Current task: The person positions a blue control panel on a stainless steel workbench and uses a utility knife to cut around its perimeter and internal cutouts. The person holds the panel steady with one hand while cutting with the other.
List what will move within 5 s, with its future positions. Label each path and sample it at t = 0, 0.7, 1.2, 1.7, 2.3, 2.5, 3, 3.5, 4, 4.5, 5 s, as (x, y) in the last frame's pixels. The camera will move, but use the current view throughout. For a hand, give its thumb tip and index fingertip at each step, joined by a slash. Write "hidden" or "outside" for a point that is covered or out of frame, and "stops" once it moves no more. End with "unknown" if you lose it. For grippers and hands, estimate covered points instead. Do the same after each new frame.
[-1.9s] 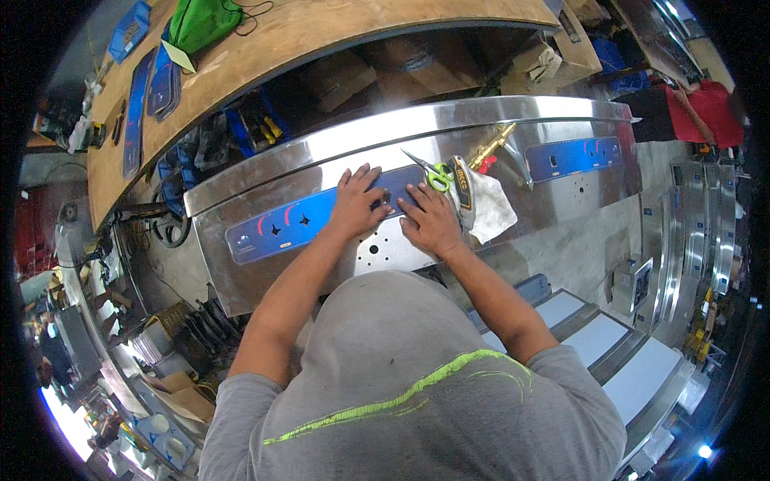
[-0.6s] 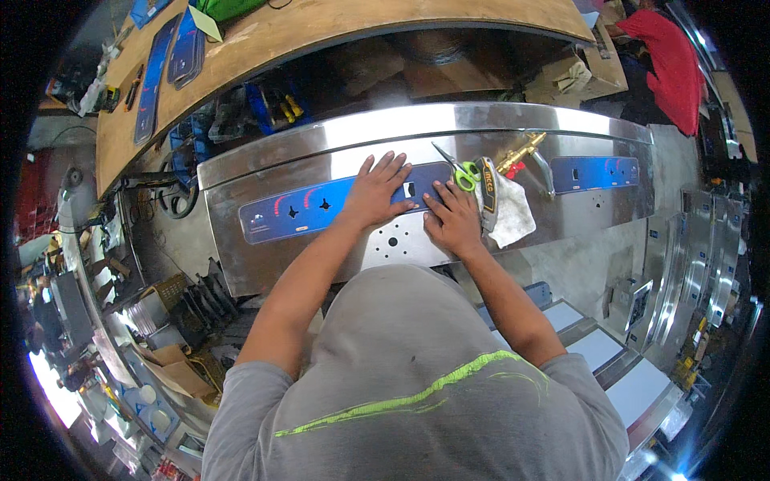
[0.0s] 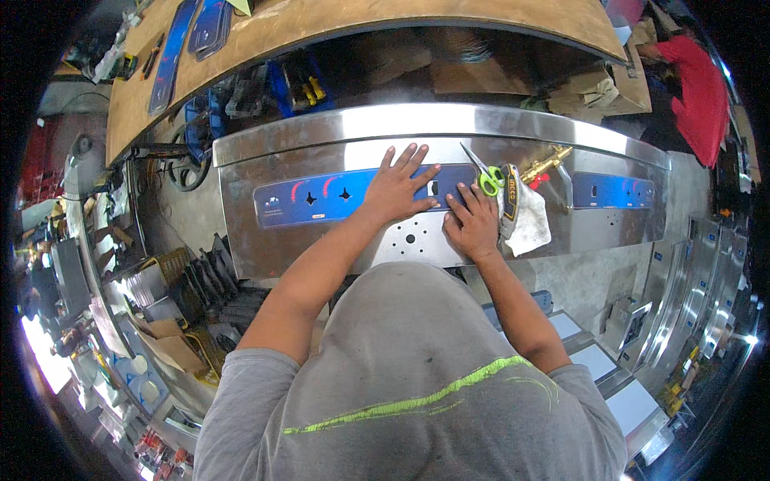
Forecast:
green-handled scissors: (485, 174) (485, 174) (485, 174) (485, 174) (486, 170) (486, 170) (449, 220) (421, 204) (416, 199) (417, 198) (416, 191)
right hand: (450, 216)/(450, 199) (450, 215)/(453, 195) (445, 201)/(443, 182) (444, 201)/(448, 179) (494, 185)/(496, 171) (496, 183)/(499, 174) (453, 221)/(451, 218) (436, 201)/(419, 204) (428, 199)/(411, 197) (429, 197)/(408, 197) (429, 190)/(414, 190)

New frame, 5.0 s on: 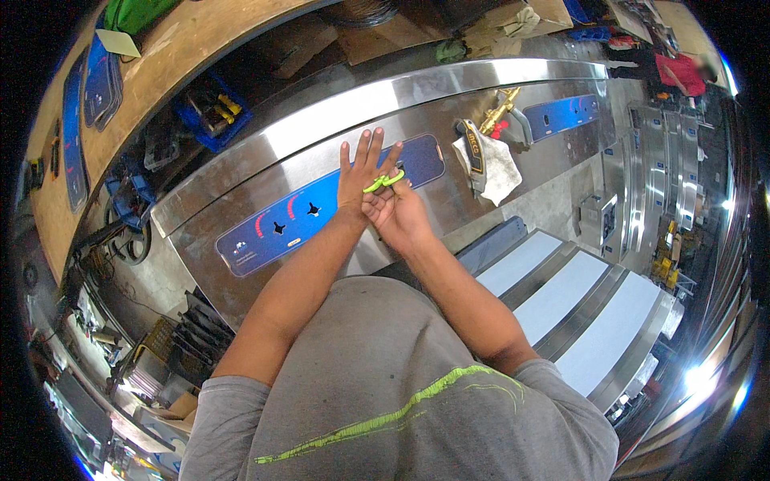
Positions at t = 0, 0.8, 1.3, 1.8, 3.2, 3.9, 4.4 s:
green-handled scissors: (385, 180) (385, 182) (386, 181) (384, 183) (412, 210) (390, 195) (388, 193)
right hand: (393, 173)/(378, 178) (395, 172)/(379, 177) (395, 172)/(377, 178) (390, 173)/(376, 177) (427, 197)/(405, 206) (400, 191)/(378, 192) (397, 190)/(380, 191)

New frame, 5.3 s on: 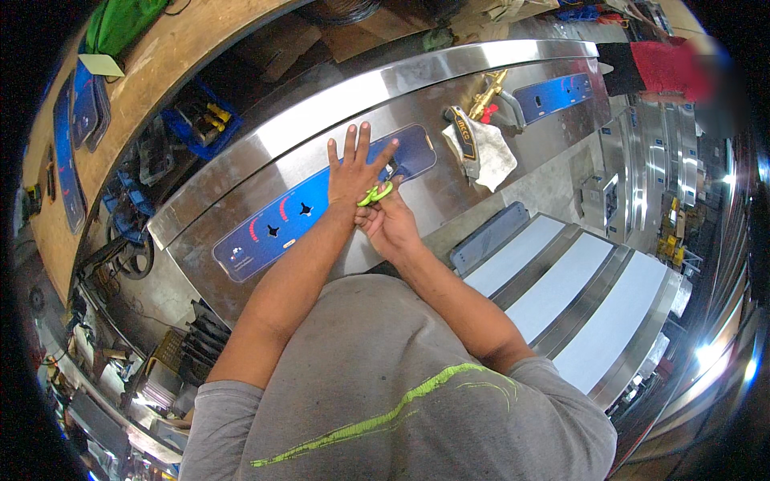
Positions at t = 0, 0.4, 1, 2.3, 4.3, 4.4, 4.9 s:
right hand: (381, 185)/(372, 181) (392, 181)/(373, 183) (385, 182)/(373, 182) (392, 181)/(374, 186) (404, 176)/(396, 146) stops

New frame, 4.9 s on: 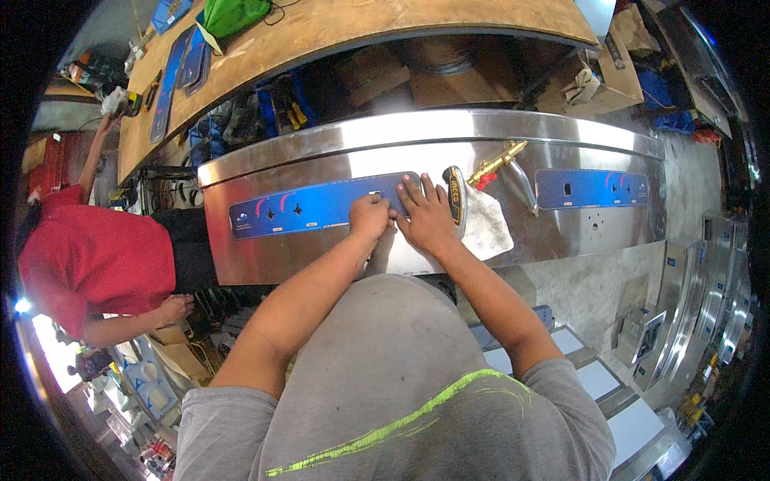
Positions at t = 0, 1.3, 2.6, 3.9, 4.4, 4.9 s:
silver, black and yellow utility knife: (456, 197) (456, 190) (432, 207) (407, 227) stops
left hand: (386, 201)/(390, 204) (388, 197)/(390, 208) (392, 202)/(383, 215) (386, 211)/(390, 175) stops
right hand: (398, 215)/(402, 188) (433, 211)/(443, 190) (410, 201)/(429, 184) (390, 217)/(411, 199) stops

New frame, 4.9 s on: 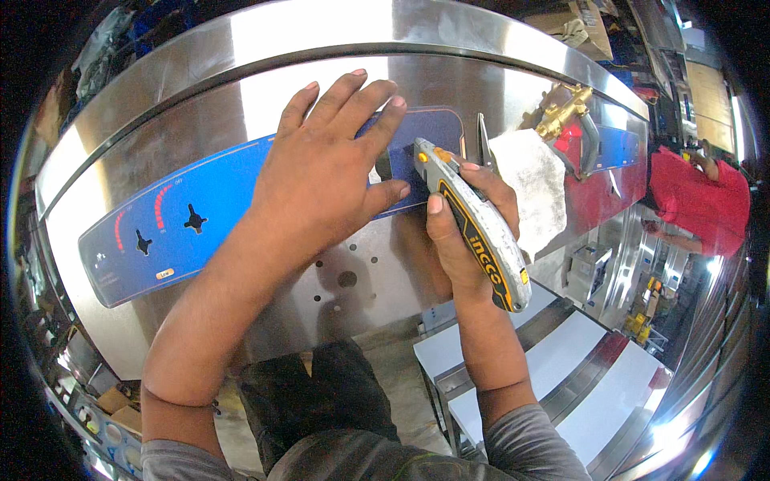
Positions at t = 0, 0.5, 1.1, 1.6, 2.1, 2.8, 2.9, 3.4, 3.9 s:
silver, black and yellow utility knife: (473, 224) (468, 227) (465, 231) (464, 232) (469, 228) (461, 233) (461, 233) (460, 237) (459, 243)
right hand: (427, 198)/(460, 168) (426, 200)/(454, 169) (425, 201)/(457, 173) (426, 204)/(457, 175) (427, 206)/(462, 174) (418, 205)/(455, 175) (418, 204)/(455, 176) (418, 209)/(457, 181) (419, 212)/(452, 187)

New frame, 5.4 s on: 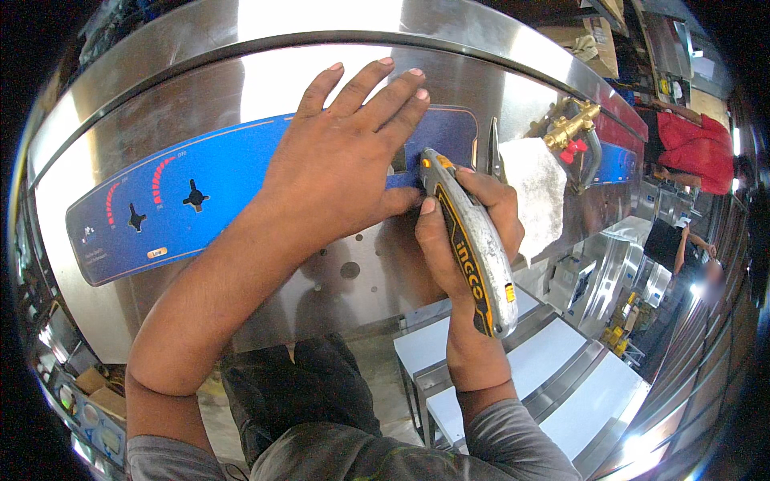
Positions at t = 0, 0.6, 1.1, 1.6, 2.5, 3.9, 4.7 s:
silver, black and yellow utility knife: (470, 239) (469, 239) (480, 244) (479, 240) (506, 204) (505, 193) (502, 188)
right hand: (421, 202)/(459, 172) (419, 202)/(458, 173) (435, 207)/(472, 185) (428, 204)/(468, 176) (485, 217)/(489, 173) (473, 203)/(492, 165) (470, 202)/(489, 163)

